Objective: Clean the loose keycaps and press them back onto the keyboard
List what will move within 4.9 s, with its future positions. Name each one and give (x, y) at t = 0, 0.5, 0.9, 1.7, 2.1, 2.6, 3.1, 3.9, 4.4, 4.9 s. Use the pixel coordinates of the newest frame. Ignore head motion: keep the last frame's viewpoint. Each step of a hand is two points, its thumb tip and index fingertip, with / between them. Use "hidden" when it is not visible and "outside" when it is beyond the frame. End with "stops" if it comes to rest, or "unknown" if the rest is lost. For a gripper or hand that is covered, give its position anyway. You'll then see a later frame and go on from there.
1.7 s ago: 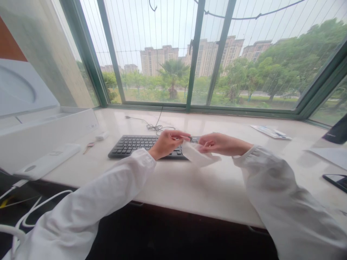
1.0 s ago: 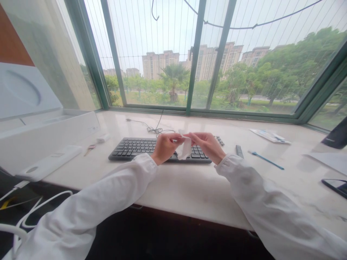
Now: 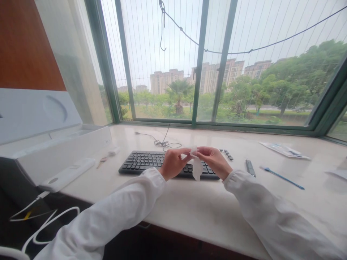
white cleaning wipe: (196, 164) (197, 166) (199, 163) (198, 164) (199, 161) (200, 161) (220, 144) (254, 181) stops
black keycap: (192, 154) (194, 153) (194, 153) (193, 153) (193, 153) (188, 149) (185, 145) (188, 156) stops
left hand: (194, 155)/(195, 152) (194, 156)/(193, 156) (194, 155)/(193, 154) (193, 157)/(191, 154) (195, 156)/(194, 151) (194, 156)/(194, 154) (186, 147)/(184, 145) (187, 157)/(189, 155) (189, 155)/(190, 152) (189, 157)/(188, 155)
right hand: (194, 152)/(191, 153) (193, 152)/(190, 158) (196, 150)/(193, 158) (193, 153)/(197, 159) (196, 150)/(196, 155) (193, 151)/(198, 157) (219, 137)/(222, 139) (190, 155)/(191, 159) (190, 152)/(191, 158) (191, 157)/(188, 156)

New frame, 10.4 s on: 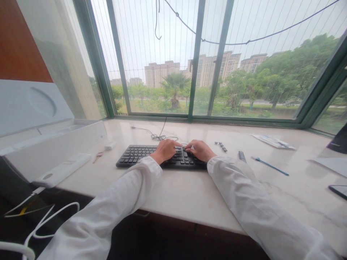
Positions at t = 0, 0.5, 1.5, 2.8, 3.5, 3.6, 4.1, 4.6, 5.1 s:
black keycap: (216, 143) (216, 143) (216, 143) (216, 143) (216, 143) (216, 143) (216, 143) (216, 143) (206, 145)
right hand: (187, 150)/(186, 150) (187, 150)/(186, 151) (186, 150)/(185, 149) (186, 149)/(185, 150) (185, 150)/(186, 150) (185, 150)/(186, 150) (196, 140)/(195, 140) (222, 140)/(222, 141) (218, 142)/(217, 142)

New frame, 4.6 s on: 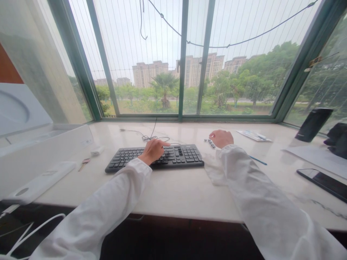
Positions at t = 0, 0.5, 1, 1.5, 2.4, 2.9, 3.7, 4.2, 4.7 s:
white cleaning wipe: (215, 169) (215, 169) (215, 169) (215, 169) (200, 153) (187, 153) (194, 145) (192, 155) (194, 157)
black keycap: (205, 141) (196, 143) (184, 147) (183, 152) (185, 152) (176, 152) (186, 148) (183, 145) (183, 150)
left hand: (160, 148)/(169, 146) (158, 147)/(169, 146) (179, 152)/(180, 141) (184, 153)/(184, 151) (185, 155)/(184, 151) (183, 152)/(182, 155) (186, 152)/(184, 147) (182, 149)/(182, 145) (184, 152)/(184, 149)
right hand: (211, 137)/(210, 139) (207, 140)/(206, 140) (184, 147)/(186, 149) (182, 151)/(182, 155) (196, 144)/(197, 145) (185, 149)/(186, 151) (193, 136)/(191, 136) (186, 146)/(179, 150) (186, 150)/(190, 155)

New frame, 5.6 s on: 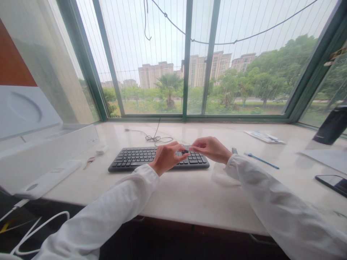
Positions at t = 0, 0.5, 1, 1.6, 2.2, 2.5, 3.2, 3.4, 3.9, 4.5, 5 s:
black keycap: (186, 151) (179, 145) (176, 146) (176, 147) (176, 147) (176, 147) (177, 148) (177, 148) (178, 146) (181, 146) hidden
left hand: (189, 154)/(184, 151) (181, 146)/(180, 144) (174, 146)/(175, 146) (174, 148)/(178, 147) (173, 148)/(177, 149) (173, 148)/(178, 149) (173, 149)/(178, 151) (173, 149)/(178, 151) (171, 147)/(178, 147) (171, 148)/(181, 145) (170, 146)/(177, 146)
right hand: (190, 149)/(192, 151) (181, 143)/(181, 145) (177, 149)/(181, 148) (176, 148)/(180, 148) (178, 147)/(182, 146) (179, 147)/(181, 146) (180, 147)/(181, 147) (179, 147)/(181, 147) (179, 146)/(182, 146) (215, 134)/(218, 137) (215, 139)/(221, 138)

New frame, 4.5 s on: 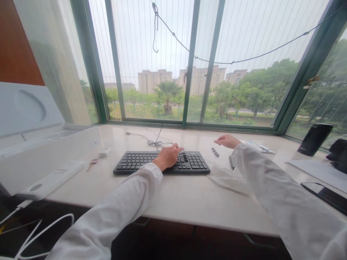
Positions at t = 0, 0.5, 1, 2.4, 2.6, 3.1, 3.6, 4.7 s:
black keycap: (213, 149) (213, 149) hidden (194, 155) stops
left hand: (174, 153)/(183, 151) (173, 151)/(179, 152) (175, 150)/(179, 152) (190, 158)/(188, 156) stops

